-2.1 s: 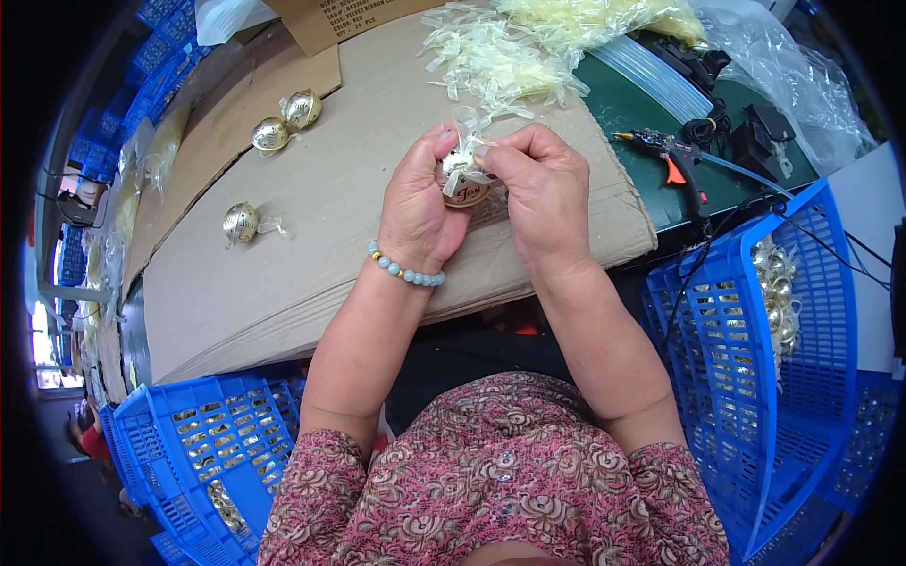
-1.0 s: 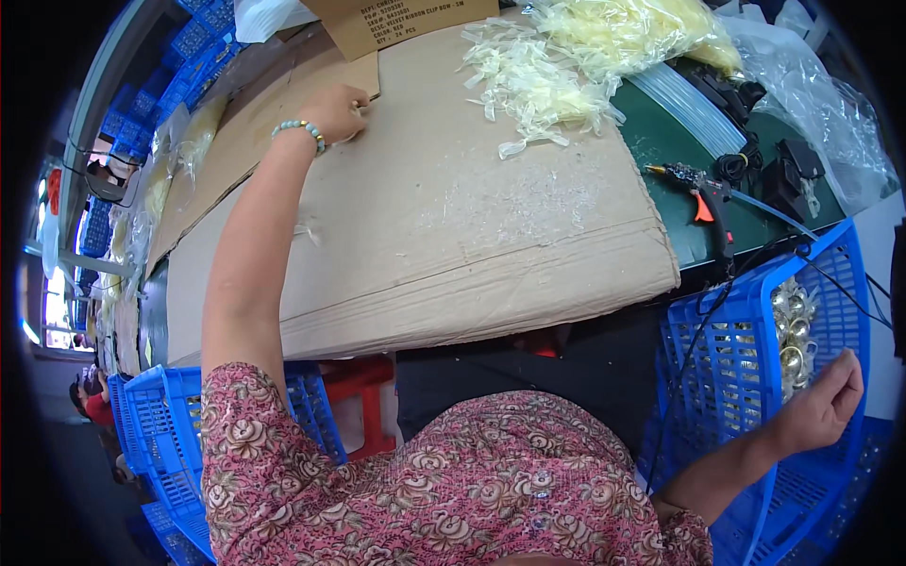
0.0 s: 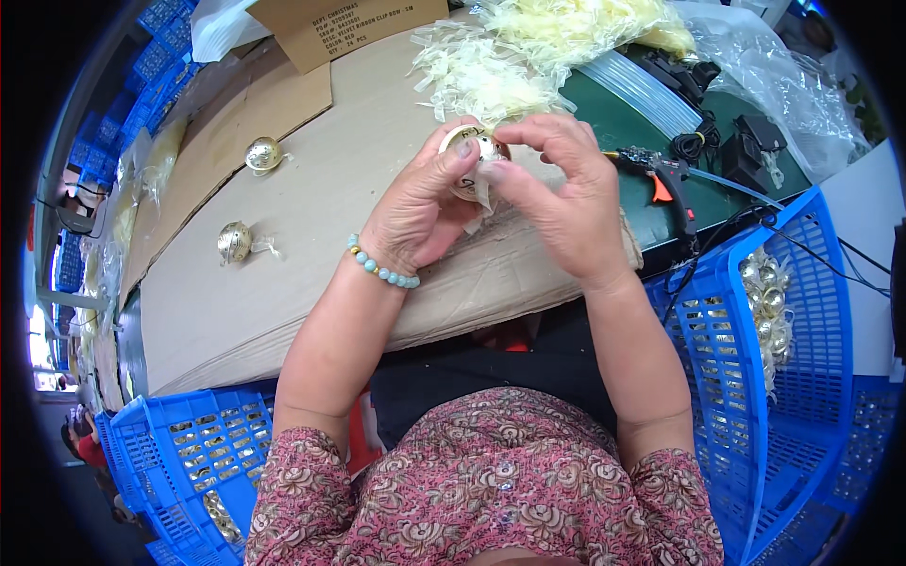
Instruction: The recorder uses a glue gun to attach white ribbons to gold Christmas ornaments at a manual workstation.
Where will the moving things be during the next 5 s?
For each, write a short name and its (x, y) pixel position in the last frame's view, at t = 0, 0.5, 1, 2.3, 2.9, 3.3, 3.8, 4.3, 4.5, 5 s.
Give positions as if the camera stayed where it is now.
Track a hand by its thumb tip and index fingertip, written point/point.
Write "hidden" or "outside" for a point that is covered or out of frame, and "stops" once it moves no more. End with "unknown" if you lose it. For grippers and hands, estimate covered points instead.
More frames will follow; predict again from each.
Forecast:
gold ball ornament: (474, 161) (461, 176) (484, 203) (453, 175) (455, 178) (454, 176) (407, 161) (440, 186) (481, 207) (473, 206)
black glue gun with orange trigger: (661, 171) (661, 171) (661, 171) (578, 175) (555, 171) (608, 154) (658, 160) stops
sheer white ribbon bow: hidden hidden hidden hidden hidden hidden (467, 144) (522, 187) (525, 214) (527, 201)
left hand: (464, 131)/(483, 129) (437, 123)/(474, 145) (463, 136)/(511, 169) (427, 132)/(462, 145) (429, 138)/(464, 148) (426, 136)/(459, 147) (372, 128)/(404, 132) (414, 140)/(463, 143) (474, 168)/(506, 174) (455, 158)/(485, 170)
right hand: (514, 160)/(507, 138) (495, 157)/(486, 143) (486, 146)/(493, 132) (610, 220)/(588, 190) (560, 206)/(553, 178) (611, 190)/(601, 173) (501, 145)/(491, 135) (522, 149)/(517, 153) (518, 174)/(517, 178) (543, 188)/(532, 175)

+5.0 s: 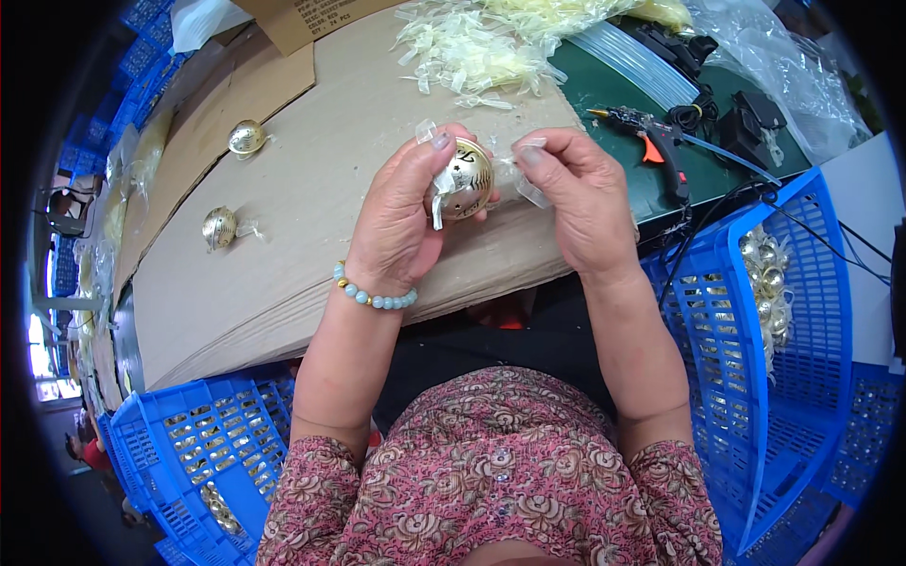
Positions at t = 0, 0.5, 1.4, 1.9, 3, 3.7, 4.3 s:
gold ball ornament: (460, 178) (443, 168) (454, 194) (461, 206) (455, 213) (443, 215) (447, 218)
sheer white ribbon bow: (517, 173) (456, 211) (473, 193) (468, 208) (472, 216) (462, 211) (465, 215)
left hand: (439, 129)/(473, 141) (354, 156)/(453, 139) (434, 179)/(459, 155) (425, 180)/(456, 163) (425, 200)/(447, 170) (415, 201)/(442, 181) (418, 201)/(444, 184)
right hand: (533, 158)/(522, 146) (474, 199)/(462, 186) (490, 186)/(486, 176) (524, 198)/(506, 189) (507, 202)/(507, 192) (464, 264)/(452, 255) (459, 278)/(448, 266)

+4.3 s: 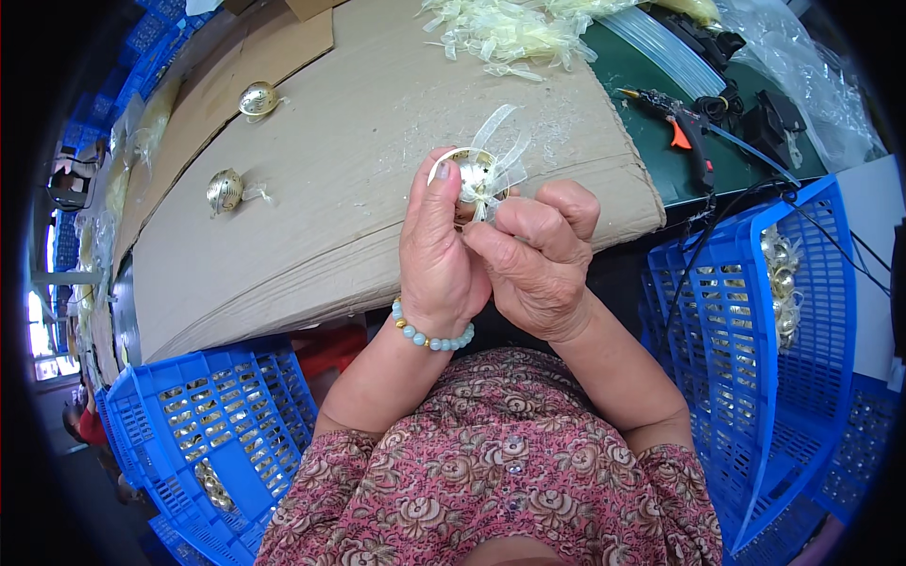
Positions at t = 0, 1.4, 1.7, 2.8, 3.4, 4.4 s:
gold ball ornament: (470, 185) (482, 199) (486, 189) (583, 214) (579, 236) (557, 241)
sheer white ribbon bow: (490, 183) (484, 207) (497, 186) (600, 196) (614, 231) (568, 224)
left hand: (440, 165)/(468, 150) (447, 164)/(474, 162) (444, 153)/(484, 152) (551, 176)/(584, 169) (594, 231)/(587, 185) (528, 191)/(561, 196)
right hand: (480, 249)/(471, 234) (506, 174)/(509, 177) (534, 147)/(518, 156) (669, 301)/(714, 271) (620, 260)/(634, 253) (609, 311)/(617, 286)

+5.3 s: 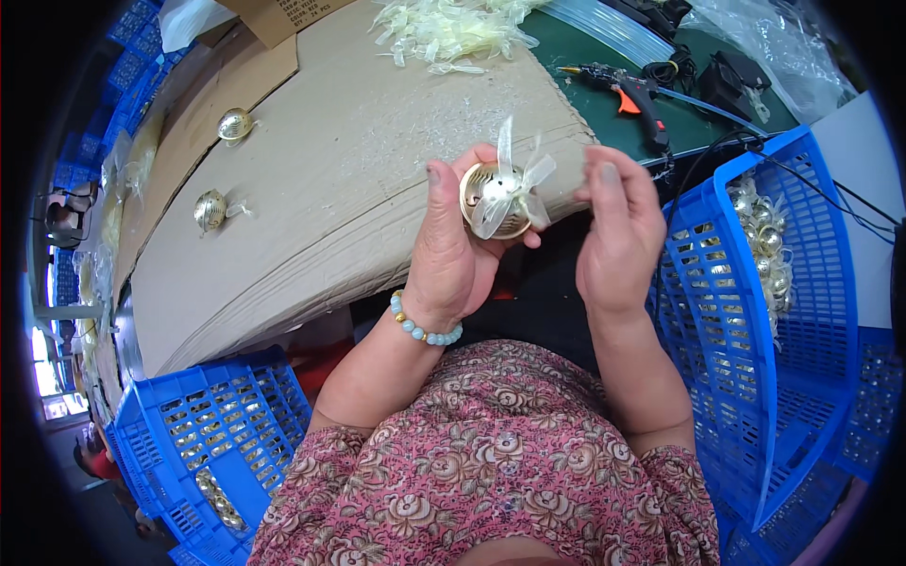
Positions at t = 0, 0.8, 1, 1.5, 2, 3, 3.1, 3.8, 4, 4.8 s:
gold ball ornament: (495, 201) (505, 214) (512, 215) (502, 215) (485, 222) (496, 223) (497, 223) (505, 233) stops
sheer white ribbon bow: (515, 191) (534, 209) (538, 208) (510, 198) (497, 210) (520, 208) (520, 209) (530, 222) stops
left hand: (434, 161)/(502, 159) (537, 236)/(524, 169) (539, 239)/(522, 172) (462, 183)/(493, 172) (446, 187)/(481, 185) (491, 209)/(496, 188) (491, 210)/(495, 188) (514, 249)/(517, 184) (521, 262)/(510, 181) (530, 257)/(506, 183)
right hand: (597, 173)/(582, 158) (546, 214)/(552, 201) (546, 228)/(553, 215) (508, 247)/(513, 233) (487, 261)/(486, 247) (494, 266)/(498, 249) (494, 267)/(497, 249) (559, 231)/(538, 182) (534, 247)/(522, 192) (542, 237)/(523, 189)

